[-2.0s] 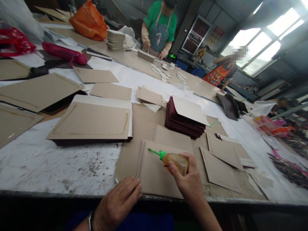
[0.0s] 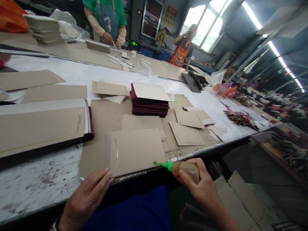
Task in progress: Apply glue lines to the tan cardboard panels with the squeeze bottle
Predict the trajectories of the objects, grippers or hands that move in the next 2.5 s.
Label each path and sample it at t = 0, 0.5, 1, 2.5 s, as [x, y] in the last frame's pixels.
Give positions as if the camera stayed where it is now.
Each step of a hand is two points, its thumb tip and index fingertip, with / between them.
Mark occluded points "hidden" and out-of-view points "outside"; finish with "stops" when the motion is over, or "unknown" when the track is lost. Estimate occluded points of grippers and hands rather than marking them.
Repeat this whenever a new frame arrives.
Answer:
amber glue squeeze bottle with green nozzle: [184, 171] [188, 154] [180, 140] [151, 166]
right hand: [181, 169]/[186, 167] [185, 152]/[191, 150] [178, 138]/[183, 136] [148, 167]/[154, 159]

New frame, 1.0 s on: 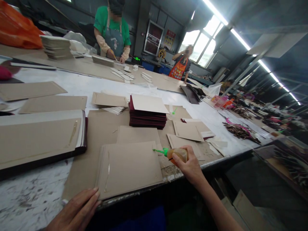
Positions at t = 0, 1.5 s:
amber glue squeeze bottle with green nozzle: [177, 155] [143, 187]
left hand: [85, 210]/[98, 198] [92, 206]/[98, 196]
right hand: [174, 154]/[179, 151] [140, 189]/[148, 179]

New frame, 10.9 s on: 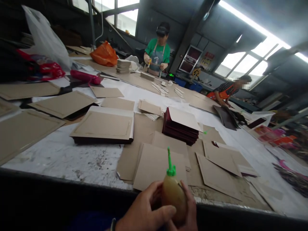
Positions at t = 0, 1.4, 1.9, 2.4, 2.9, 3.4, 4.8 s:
amber glue squeeze bottle with green nozzle: [174, 194] [168, 162] [166, 158] [165, 158] [163, 155] [165, 171] [214, 217]
left hand: [172, 213]/[168, 187] [132, 182]/[139, 181] [132, 182]/[138, 182] [133, 182]/[138, 181] [131, 183]/[138, 181] [133, 185]/[137, 182] [132, 186]/[140, 184]

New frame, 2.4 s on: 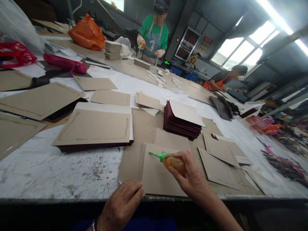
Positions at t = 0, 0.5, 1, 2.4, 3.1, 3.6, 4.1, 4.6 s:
amber glue squeeze bottle with green nozzle: [173, 164] [171, 160] [176, 181] [230, 224] [218, 178] [228, 195] [228, 198] [239, 226]
right hand: [172, 166]/[172, 159] [171, 164]/[170, 157] [176, 185]/[174, 177] [227, 227]/[227, 217] [216, 180]/[219, 173] [226, 197]/[224, 189] [226, 201]/[225, 192] [237, 229]/[235, 217]

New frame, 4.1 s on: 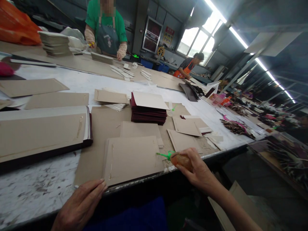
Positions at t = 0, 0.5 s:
amber glue squeeze bottle with green nozzle: [180, 161] [186, 178]
left hand: [94, 200]/[106, 187] [98, 195]/[106, 187]
right hand: [180, 164]/[178, 157] [186, 181]/[183, 173]

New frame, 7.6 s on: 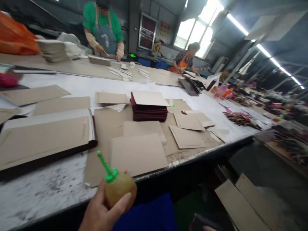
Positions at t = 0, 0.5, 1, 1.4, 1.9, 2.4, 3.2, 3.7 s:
amber glue squeeze bottle with green nozzle: [119, 189] [133, 189] [183, 193] [187, 181] [191, 173] [165, 160] [135, 142] [133, 143]
left hand: [126, 190]/[120, 173] [139, 198]/[130, 171] [113, 183]/[112, 166] [114, 183]/[115, 168] [113, 184]/[117, 174] [105, 191]/[114, 184] [101, 188]/[112, 183] [103, 189]/[112, 183]

